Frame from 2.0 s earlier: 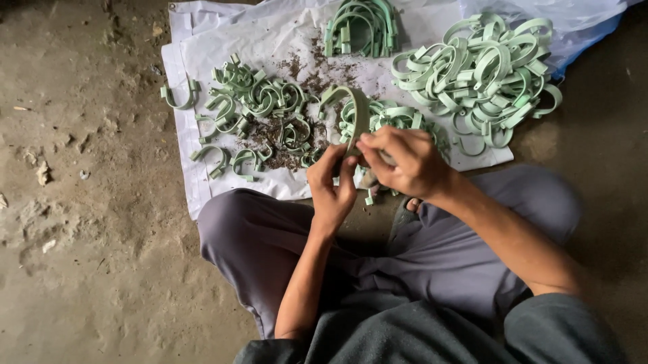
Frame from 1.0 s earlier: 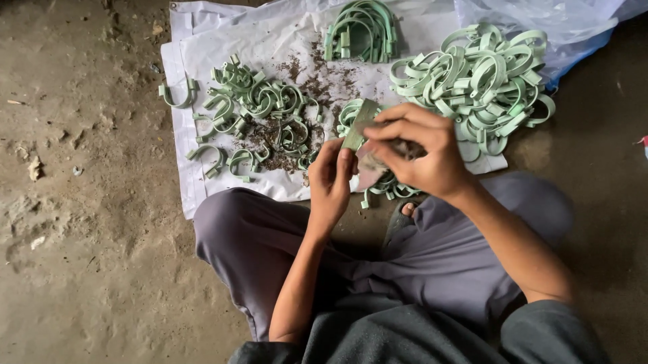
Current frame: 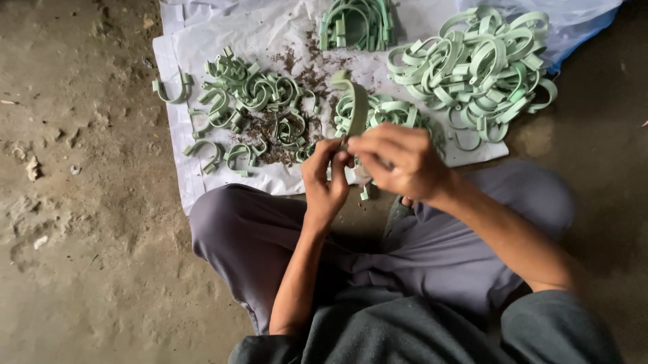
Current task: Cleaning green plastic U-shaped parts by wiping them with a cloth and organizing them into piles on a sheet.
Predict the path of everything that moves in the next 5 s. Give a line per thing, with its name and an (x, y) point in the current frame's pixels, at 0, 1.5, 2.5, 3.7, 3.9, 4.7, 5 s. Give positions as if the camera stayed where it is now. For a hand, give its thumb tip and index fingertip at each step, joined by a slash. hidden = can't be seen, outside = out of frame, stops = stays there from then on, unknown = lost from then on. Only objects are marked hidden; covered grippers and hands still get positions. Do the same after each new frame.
large green plastic U-shaped part: (357, 113) (365, 145) (369, 160) (328, 167) (327, 168) (311, 166) (351, 142)
dirty beige wiping cloth: (367, 172) (384, 165) (416, 157) (385, 161) (378, 169) (391, 166) (396, 154)
left hand: (340, 147)/(351, 151) (355, 159)/(362, 162) (345, 168)/(363, 167) (349, 155)/(350, 152) (346, 155)/(346, 152) (337, 150)/(337, 151) (340, 160)/(356, 163)
right hand: (360, 148)/(350, 146) (380, 113)/(384, 126) (423, 105)/(417, 84) (382, 100)/(378, 96) (370, 122)/(363, 121) (393, 127)/(389, 126) (404, 104)/(399, 100)

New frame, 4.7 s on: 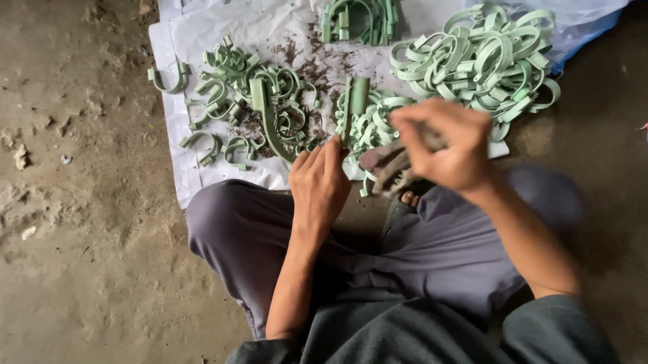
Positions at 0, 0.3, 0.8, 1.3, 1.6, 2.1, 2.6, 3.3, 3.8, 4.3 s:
large green plastic U-shaped part: (314, 160) (356, 136) (351, 137) (356, 142) (358, 140) (358, 154) (360, 147) (370, 155) (379, 158) (364, 152)
dirty beige wiping cloth: (397, 162) (404, 149) (393, 155) (409, 134) (417, 128) (383, 167) (392, 168) (409, 155) (427, 140) (423, 133)
left hand: (341, 145)/(341, 145) (344, 155)/(360, 158) (340, 151)/(357, 158) (348, 158)/(365, 163) (353, 158)/(371, 161) (356, 174)/(372, 168) (359, 164)/(374, 163) (367, 176)/(377, 177) (369, 181)/(376, 188) (358, 173)/(371, 173)
right hand: (400, 121)/(396, 121) (414, 97)/(409, 93) (384, 116)/(381, 114) (390, 112)/(384, 113) (397, 100)/(391, 98) (374, 131)/(367, 133) (382, 120)/(373, 122) (388, 122)/(389, 122) (423, 80)/(420, 84) (442, 85)/(433, 71)

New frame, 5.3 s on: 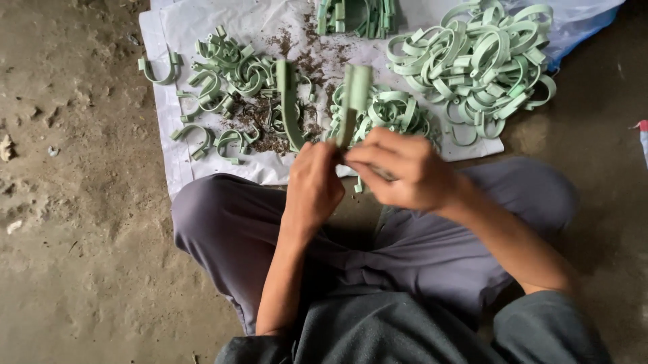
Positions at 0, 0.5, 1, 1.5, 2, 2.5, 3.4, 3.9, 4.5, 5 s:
large green plastic U-shaped part: (339, 142) (366, 112) (383, 98) (374, 93) (362, 76) (348, 75) (356, 81) (365, 87) (374, 84) (377, 99)
dirty beige wiping cloth: (383, 172) (407, 140) (421, 125) (412, 134) (379, 158) (373, 160) (372, 159) (384, 134) (389, 123) (394, 132)
left hand: (329, 153)/(342, 153) (347, 172)/(382, 175) (386, 192)/(373, 162) (365, 152)/(367, 146) (351, 143)/(359, 129) (345, 139)/(350, 127) (336, 153)/(347, 143) (346, 165)/(353, 155) (351, 174)/(358, 167) (348, 178)/(356, 171)
right hand: (353, 157)/(344, 158) (391, 88)/(385, 73) (435, 61)/(447, 49) (416, 73)/(442, 60) (353, 117)/(358, 111) (355, 133)/(342, 129) (355, 129)/(346, 126) (392, 71)/(376, 60) (400, 53)/(394, 37) (414, 61)/(388, 48)

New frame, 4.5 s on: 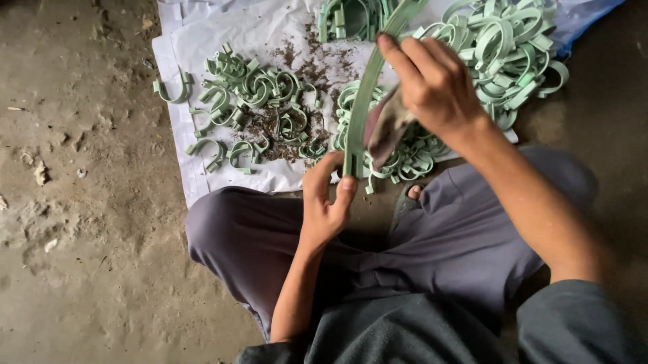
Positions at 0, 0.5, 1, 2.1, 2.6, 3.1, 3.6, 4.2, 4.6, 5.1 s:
large green plastic U-shaped part: (367, 86) (372, 101) (373, 95) (335, 159) (327, 158) (334, 150) (346, 151) (350, 149) (333, 165) (336, 162)
dirty beige wiping cloth: (389, 123) (395, 132) (396, 146) (367, 178) (385, 168) (380, 168) (395, 150) (382, 170) (393, 142) (389, 156)
left hand: (349, 175)/(358, 168) (348, 180)/(357, 172) (333, 179)/(344, 177) (336, 173)/(338, 185) (342, 182)/(340, 185) (326, 172)/(339, 173) (337, 175)/(353, 183) (337, 174)/(350, 177) (353, 161)/(350, 152) (320, 180)/(284, 183)
right hand: (395, 54)/(387, 39) (408, 60)/(381, 50) (403, 75)/(381, 60) (359, 155)/(352, 153) (387, 123)/(363, 115) (368, 140)/(367, 129) (368, 122)/(361, 117) (379, 112)/(381, 120) (376, 127)/(390, 56) (397, 98)/(395, 70)

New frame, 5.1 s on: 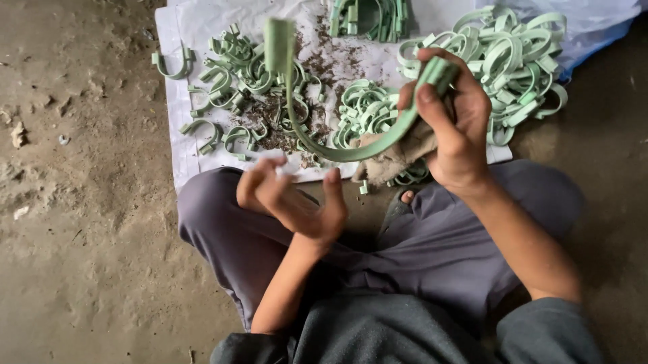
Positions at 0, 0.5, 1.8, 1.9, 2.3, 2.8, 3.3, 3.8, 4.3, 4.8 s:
large green plastic U-shaped part: (344, 155) (313, 170) (331, 140) (337, 142) (329, 124) (337, 144) (334, 143) (337, 130) (331, 128) (302, 175)
dirty beige wiping cloth: (400, 154) (409, 131) (373, 151) (386, 173) (387, 169) (388, 164) (373, 186) (372, 195) (371, 197) (459, 138)
left hand: (328, 171)/(291, 170) (286, 154)/(284, 147) (325, 148)/(341, 150) (331, 150)/(345, 153) (330, 148)/(331, 145) (345, 159)/(345, 158) (338, 156)/(335, 156) (340, 157)/(339, 156) (338, 172)/(329, 163) (268, 161)/(265, 140)
right hand: (415, 95)/(416, 66) (469, 47)/(462, 22) (343, 126)/(337, 126) (368, 97)/(362, 100) (331, 147)/(332, 154) (358, 87)/(370, 97) (351, 120)/(361, 135) (337, 149)/(356, 163) (338, 146)/(352, 160) (562, 14)/(544, 39)

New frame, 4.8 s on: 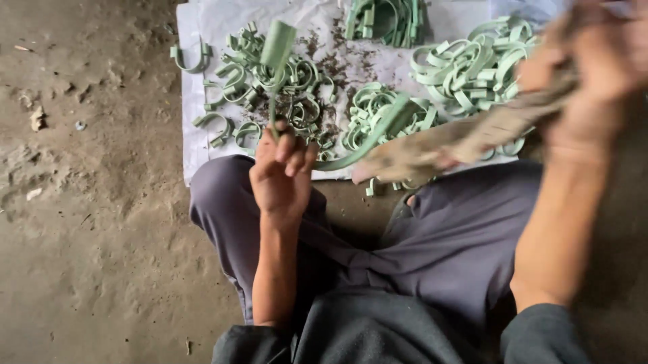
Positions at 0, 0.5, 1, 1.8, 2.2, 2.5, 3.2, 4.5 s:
large green plastic U-shaped part: (314, 164) (341, 153) (330, 139) (347, 137) (336, 133) (332, 135) (383, 106) (370, 102)
dirty beige wiping cloth: (471, 136) (429, 145) (432, 121) (389, 146) (393, 148) (415, 140) (428, 134) (392, 149)
left hand: (281, 148)/(280, 128) (331, 158)/(355, 153) (327, 153)/(335, 155) (343, 141)/(348, 151) (346, 159)/(336, 159) (336, 153)/(336, 140) (376, 174)/(370, 190) (357, 173)/(360, 183)
right hand: (580, 16)/(561, 41) (398, 100)/(401, 80) (473, 55)/(495, 37) (367, 99)/(372, 107) (400, 88)/(404, 95) (427, 105)/(423, 33) (435, 59)/(445, 43) (387, 72)/(379, 70)

